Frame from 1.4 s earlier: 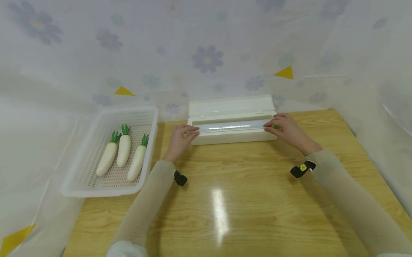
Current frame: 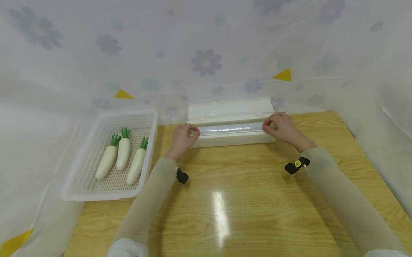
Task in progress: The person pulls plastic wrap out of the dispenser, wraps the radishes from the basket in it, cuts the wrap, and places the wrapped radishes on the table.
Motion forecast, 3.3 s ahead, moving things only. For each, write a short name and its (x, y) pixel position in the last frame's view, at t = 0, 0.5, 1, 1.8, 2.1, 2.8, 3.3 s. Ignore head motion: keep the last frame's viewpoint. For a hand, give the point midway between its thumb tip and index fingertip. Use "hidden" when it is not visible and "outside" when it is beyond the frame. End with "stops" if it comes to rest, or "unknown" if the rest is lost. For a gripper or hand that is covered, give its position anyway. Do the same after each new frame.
clear plastic wrap sheet: (230, 131) (231, 130) (232, 128) (233, 129) (234, 128) (233, 124) (233, 121)
left hand: (201, 132) (201, 129) (200, 127) (200, 128) (199, 127) (195, 120) (193, 115)
right hand: (266, 128) (266, 126) (270, 121) (272, 122) (273, 121) (275, 113) (278, 107)

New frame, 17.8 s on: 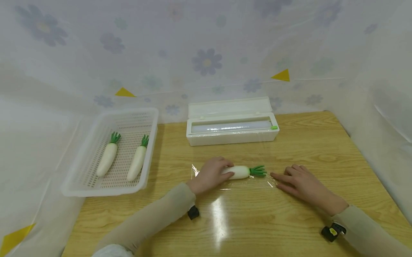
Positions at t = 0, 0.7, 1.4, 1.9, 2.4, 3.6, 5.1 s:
clear plastic wrap sheet: (234, 163) (234, 163) (234, 162) (234, 161) (234, 158) (234, 154) (233, 152)
white radish with green leaves: (238, 172) (237, 169) (236, 169) (234, 169) (234, 169) (234, 166) (233, 159)
left hand: (236, 171) (233, 169) (217, 177) (207, 190) (208, 188) (205, 164) (228, 160)
right hand: (277, 180) (277, 179) (280, 189) (279, 182) (277, 176) (276, 161) (240, 161)

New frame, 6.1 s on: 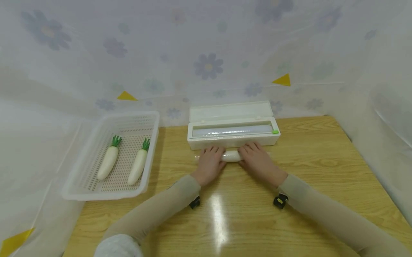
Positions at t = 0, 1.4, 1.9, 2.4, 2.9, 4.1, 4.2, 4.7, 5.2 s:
clear plastic wrap sheet: (233, 150) (233, 148) (234, 149) (235, 151) (235, 151) (230, 150) (230, 150) (226, 150) (223, 151)
left hand: (228, 157) (227, 152) (228, 156) (229, 158) (232, 157) (279, 131) (279, 131) (275, 132) (272, 133)
right hand: (241, 157) (243, 152) (262, 141) (276, 135) stops

